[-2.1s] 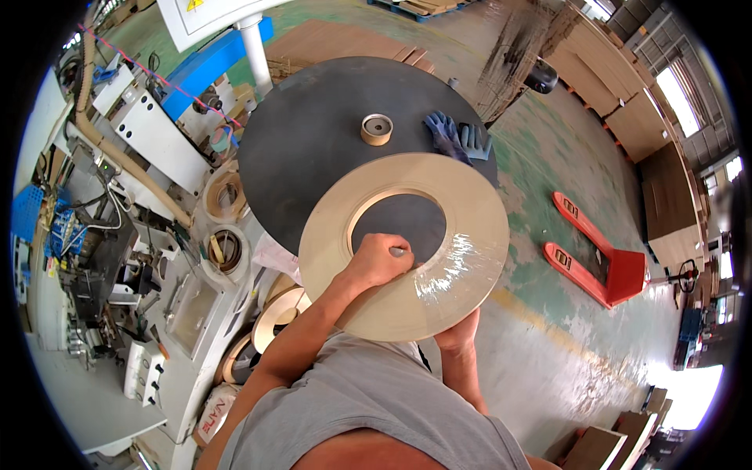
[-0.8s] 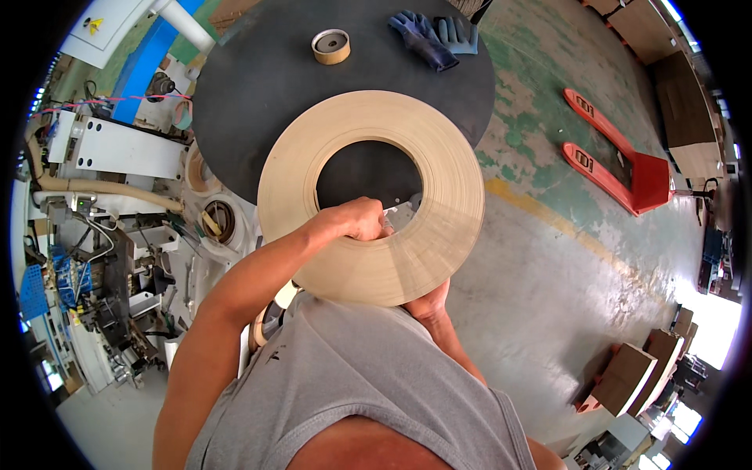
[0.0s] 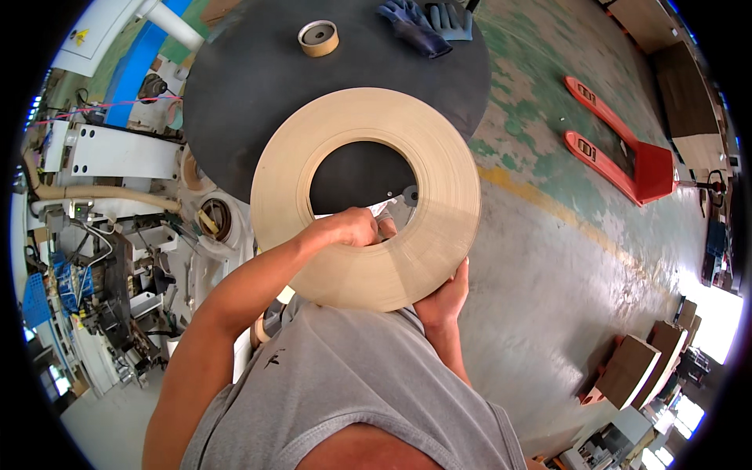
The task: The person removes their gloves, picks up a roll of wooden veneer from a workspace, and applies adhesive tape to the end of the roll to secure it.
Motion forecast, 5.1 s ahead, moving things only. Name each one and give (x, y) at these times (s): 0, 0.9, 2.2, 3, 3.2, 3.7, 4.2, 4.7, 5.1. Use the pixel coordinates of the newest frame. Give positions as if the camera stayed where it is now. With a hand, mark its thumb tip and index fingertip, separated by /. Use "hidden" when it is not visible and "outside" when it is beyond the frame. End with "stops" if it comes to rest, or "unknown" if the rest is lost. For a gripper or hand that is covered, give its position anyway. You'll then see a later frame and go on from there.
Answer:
large roll of light wooden veneer: (365, 197) (365, 208) (306, 188) (296, 166) (292, 165) (281, 165) stops
small roll of clear adhesive tape: (376, 222) (369, 239) (234, 277) (375, 259) (396, 231) (263, 274) (254, 289) (263, 285) (274, 286)
left hand: (374, 241)/(369, 238) (369, 249)/(365, 248) (228, 255)/(242, 250) (369, 236)/(378, 221) (398, 237)/(405, 218) (237, 262)/(253, 254) (219, 275)/(229, 249) (262, 281)/(261, 258) (269, 287)/(266, 258)
right hand: (461, 253)/(439, 232) (418, 282)/(414, 255) (383, 238)/(374, 211) (316, 71)/(315, 69) (306, 101)/(290, 90) (282, 216)/(270, 200) (263, 286)/(258, 276) (274, 267)/(276, 271) (279, 241)/(282, 251)

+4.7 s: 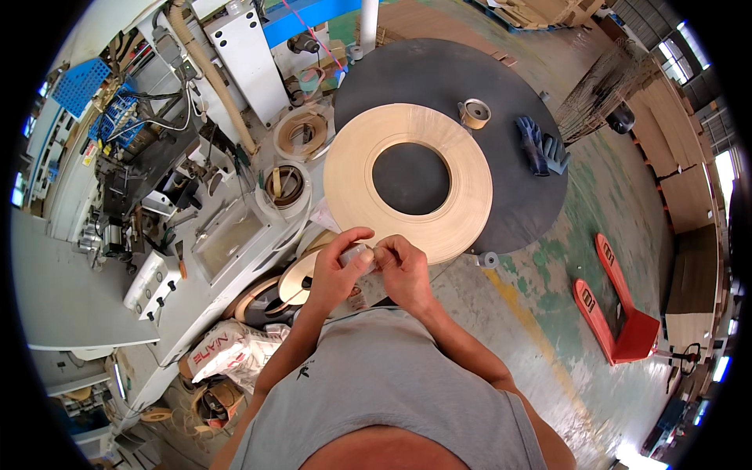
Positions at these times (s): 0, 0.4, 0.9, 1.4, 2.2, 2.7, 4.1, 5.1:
large roll of light wooden veneer: (409, 182) (409, 182) (409, 182) (409, 182) (409, 182) (408, 184) (402, 203) (404, 216)
small roll of clear adhesive tape: (357, 258) (372, 264) (384, 254) (374, 235) (377, 232) (367, 243) (346, 290) (347, 299)
left hand: (367, 253)/(369, 237) (372, 261)/(376, 240) (393, 251)/(397, 242) (379, 229)/(382, 223) (385, 232)/(386, 230) (379, 241)/(375, 239) (352, 295)/(354, 287) (350, 307)/(353, 290)
right hand: (378, 251)/(377, 254) (400, 233)/(397, 242) (426, 208)/(421, 215) (406, 199)/(408, 202) (398, 217)/(395, 205) (390, 235)/(389, 212) (389, 239)/(386, 229) (388, 241)/(393, 252)

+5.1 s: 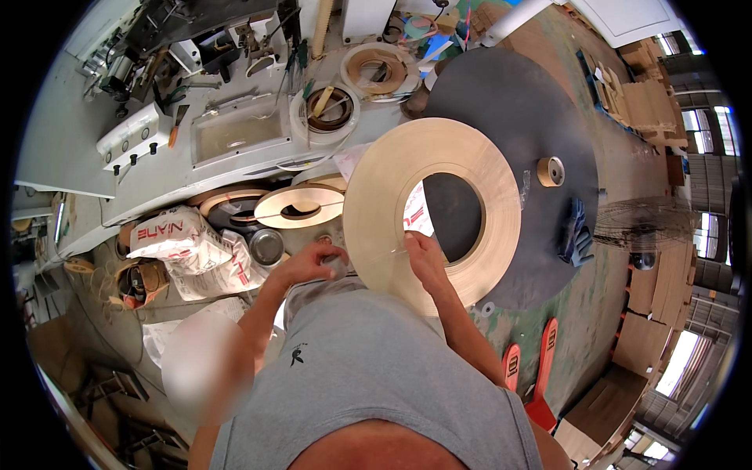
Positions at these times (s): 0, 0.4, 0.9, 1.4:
small roll of clear adhesive tape: (335, 266) (314, 283) hidden hidden
left hand: (334, 276)/(344, 259) (318, 295)/(327, 281) (367, 264)/(374, 248) (374, 231)/(389, 232)

